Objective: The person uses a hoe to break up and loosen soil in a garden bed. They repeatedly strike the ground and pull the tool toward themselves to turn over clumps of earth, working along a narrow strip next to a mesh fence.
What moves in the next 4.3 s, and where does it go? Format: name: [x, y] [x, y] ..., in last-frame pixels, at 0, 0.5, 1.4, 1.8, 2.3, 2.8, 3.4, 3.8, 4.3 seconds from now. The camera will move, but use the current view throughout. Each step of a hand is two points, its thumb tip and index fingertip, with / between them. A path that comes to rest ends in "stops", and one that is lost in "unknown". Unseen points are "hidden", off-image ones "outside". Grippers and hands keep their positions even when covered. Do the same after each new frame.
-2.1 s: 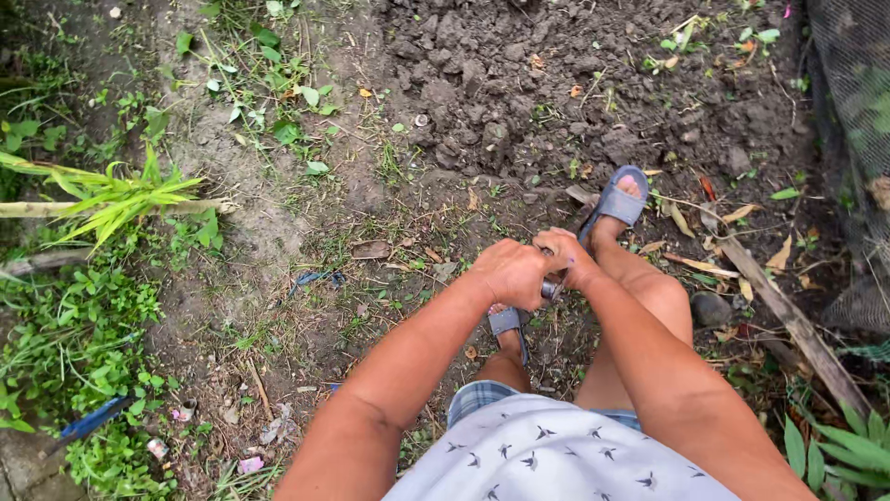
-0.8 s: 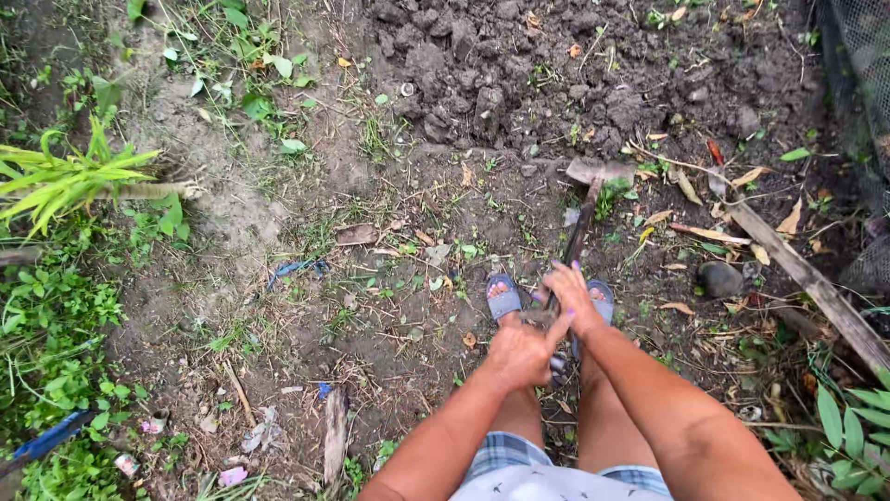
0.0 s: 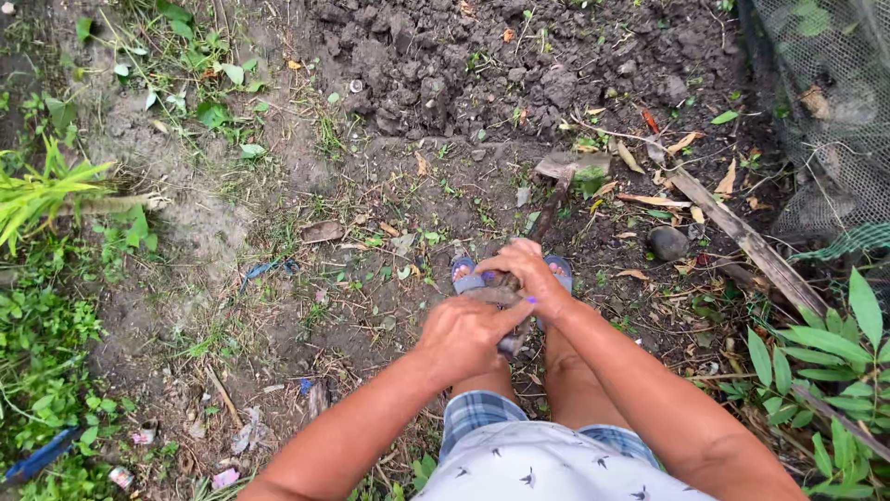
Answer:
metal shovel with dark shaft and D-grip: [538, 234] [534, 220] [545, 176] [541, 184] [502, 224] [500, 226] [499, 207] [467, 249] [453, 240]
left hand: [493, 346]/[526, 310] [520, 308]/[547, 280] [503, 252]/[538, 225] [515, 246]/[538, 221] [483, 306]/[485, 275] [444, 298]/[451, 303] [497, 269]/[471, 243] [440, 319]/[445, 335] [416, 292]/[421, 303]
right hand: [497, 293]/[482, 276] [520, 271]/[499, 262] [513, 249]/[498, 219] [523, 241]/[513, 226] [497, 289]/[478, 278] [491, 294]/[476, 278] [505, 260]/[501, 250] [489, 291]/[472, 293] [482, 279]/[467, 274]

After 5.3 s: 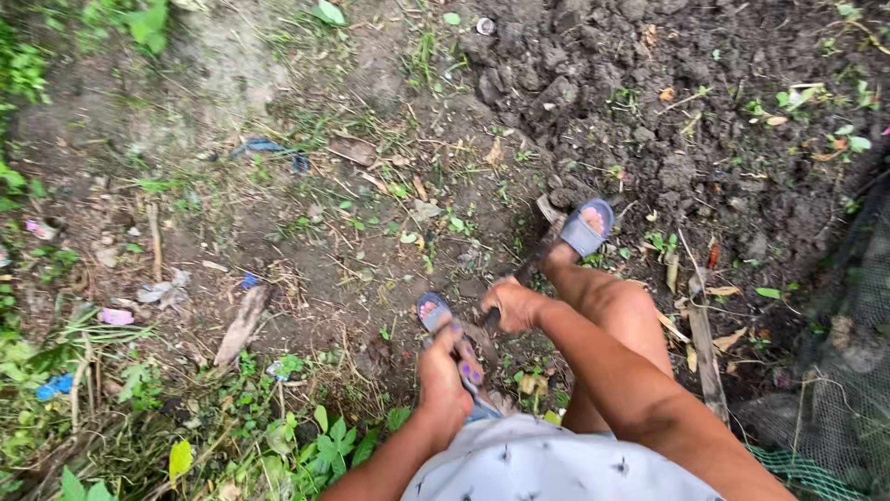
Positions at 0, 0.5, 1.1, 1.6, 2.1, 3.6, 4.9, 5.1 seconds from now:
metal shovel with dark shaft and D-grip: [521, 276] [510, 268] [582, 252] [544, 271] [487, 227] [462, 221] [484, 238] [430, 234]
left hand: [453, 329]/[453, 327] [440, 322]/[445, 329] [595, 317]/[595, 323] [499, 347]/[488, 320] [437, 289]/[432, 296] [401, 254]/[396, 269] [486, 327]/[492, 272] [404, 306]/[391, 257]
right hand: [503, 316]/[491, 308] [489, 324]/[481, 287] [564, 287]/[569, 277] [522, 307]/[512, 303] [485, 282]/[471, 264] [454, 263]/[440, 256] [478, 278]/[479, 263] [433, 289]/[421, 270]

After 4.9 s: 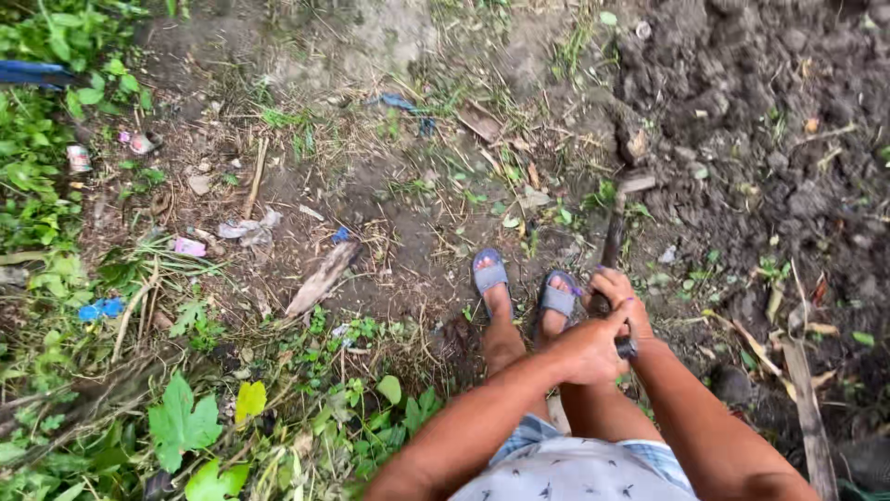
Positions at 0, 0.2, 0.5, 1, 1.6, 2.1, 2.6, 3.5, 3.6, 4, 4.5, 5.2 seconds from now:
metal shovel with dark shaft and D-grip: [610, 256] [576, 245] [579, 239] [639, 191] [572, 232] [658, 203] [633, 211] [605, 266] [595, 243] [619, 218] [556, 243] [539, 233]
left hand: [614, 355]/[627, 297] [557, 322]/[554, 265] [493, 345]/[478, 273] [631, 248]/[628, 251] [475, 351]/[469, 312] [641, 281]/[637, 251] [583, 278]/[567, 233] [524, 364]/[523, 347] [541, 314]/[540, 329] [602, 288]/[596, 256] [516, 292]/[505, 270] [532, 222]/[530, 218]
right hand: [584, 296]/[588, 280] [548, 301]/[539, 279] [533, 307]/[514, 284] [627, 260]/[617, 213] [535, 287]/[527, 280] [612, 270]/[608, 246] [575, 270]/[572, 258] [566, 330]/[563, 322] [562, 303]/[557, 289] [595, 264]/[584, 235] [548, 280]/[526, 256] [506, 282]/[534, 229]

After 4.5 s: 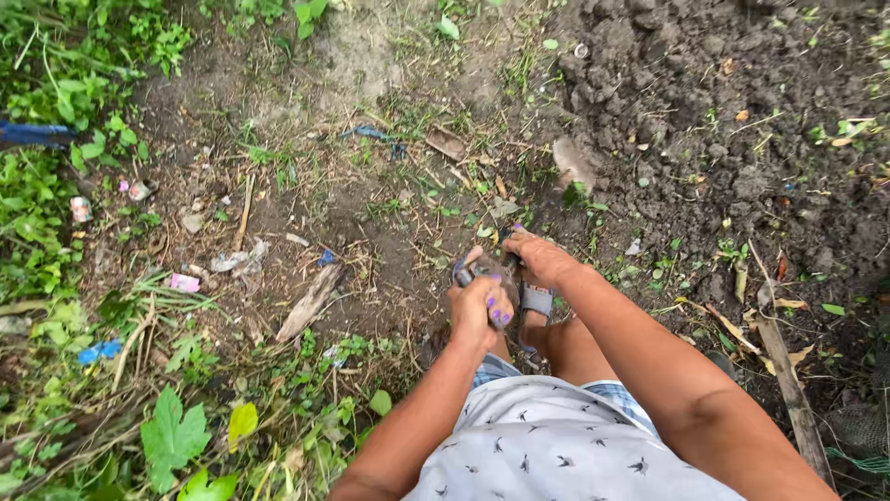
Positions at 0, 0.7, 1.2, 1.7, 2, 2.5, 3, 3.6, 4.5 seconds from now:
metal shovel with dark shaft and D-grip: [528, 230] [514, 224] [529, 233] [548, 248] [557, 241] [610, 217] [551, 228] [517, 222] [492, 202]
left hand: [492, 273]/[481, 253] [508, 216]/[507, 215] [505, 232]/[498, 231] [515, 229]/[516, 232] [534, 223]/[534, 229] [659, 219]/[639, 221] [501, 231]/[488, 215] [461, 249]/[461, 250] [426, 246]/[433, 220]
right hand: [526, 270]/[504, 248] [484, 268]/[508, 218] [477, 263]/[505, 216] [492, 264]/[511, 240] [505, 260]/[526, 239] [623, 250]/[642, 229] [506, 243]/[536, 209] [515, 236]/[536, 236] [450, 229]/[443, 243]

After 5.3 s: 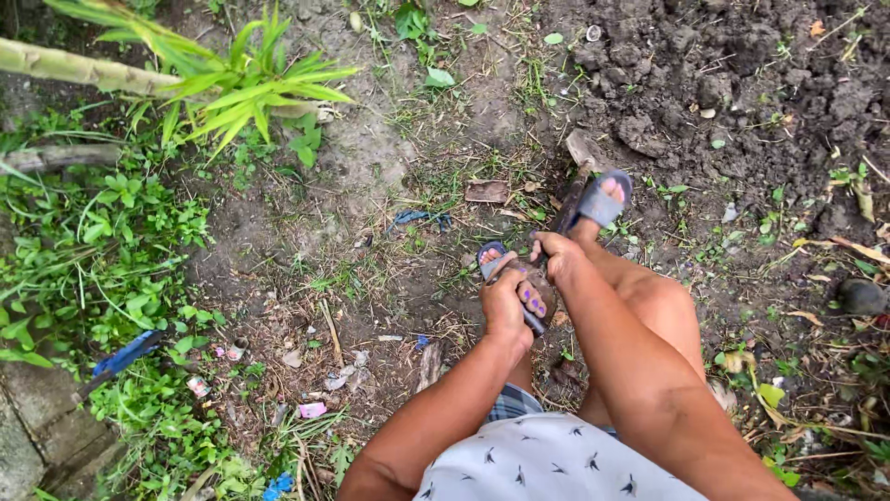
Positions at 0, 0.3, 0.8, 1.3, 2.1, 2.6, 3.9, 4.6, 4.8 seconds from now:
metal shovel with dark shaft and D-grip: [553, 237] [561, 230] [544, 211] [518, 236] [601, 245] [666, 209] [593, 264] [589, 269] [574, 274]
left hand: [522, 272]/[516, 252] [520, 263]/[516, 245] [496, 257]/[494, 240] [450, 284]/[455, 301] [577, 342]/[554, 289] [667, 332]/[641, 271] [546, 338]/[548, 351] [542, 340]/[544, 351] [529, 339]/[531, 350]
right hand: [530, 231]/[531, 238] [533, 230]/[534, 237] [518, 239]/[516, 241] [498, 272]/[506, 263] [575, 238]/[585, 247] [632, 193]/[638, 202] [569, 266]/[569, 275] [553, 287]/[559, 293] [537, 292]/[539, 298]

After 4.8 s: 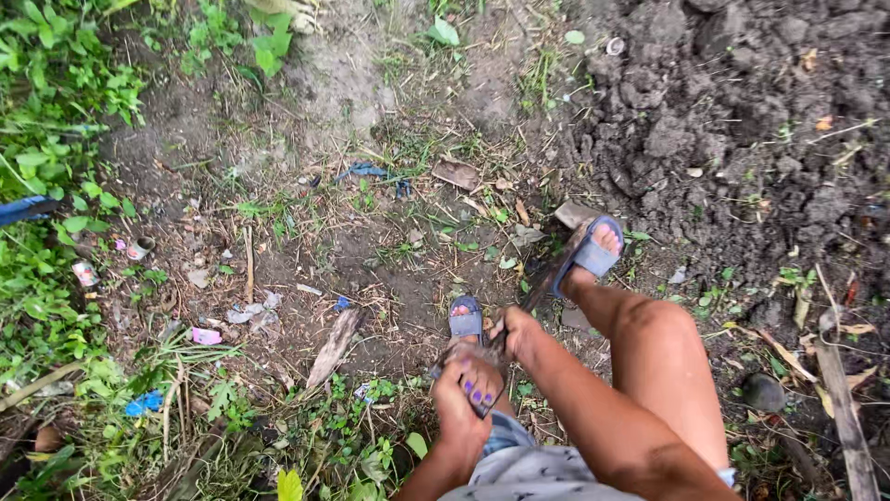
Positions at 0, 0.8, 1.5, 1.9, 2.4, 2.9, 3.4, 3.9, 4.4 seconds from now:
metal shovel with dark shaft and D-grip: [530, 301] [525, 296] [594, 312] [617, 347] [609, 333] [605, 327] [616, 342] [579, 313] [581, 319]
left hand: [462, 360]/[460, 373] [460, 360]/[458, 355] [581, 428]/[556, 367] [575, 443]/[565, 454] [574, 416]/[567, 435] [560, 390]/[555, 404] [574, 429]/[571, 430] [529, 376]/[526, 378] [523, 421]/[513, 392]
right hand: [490, 304]/[490, 311] [498, 302]/[499, 308] [569, 316]/[566, 322] [575, 355]/[575, 360] [572, 331]/[574, 336] [570, 303]/[568, 312] [570, 344]/[572, 349] [551, 313]/[548, 328] [555, 308]/[554, 314]

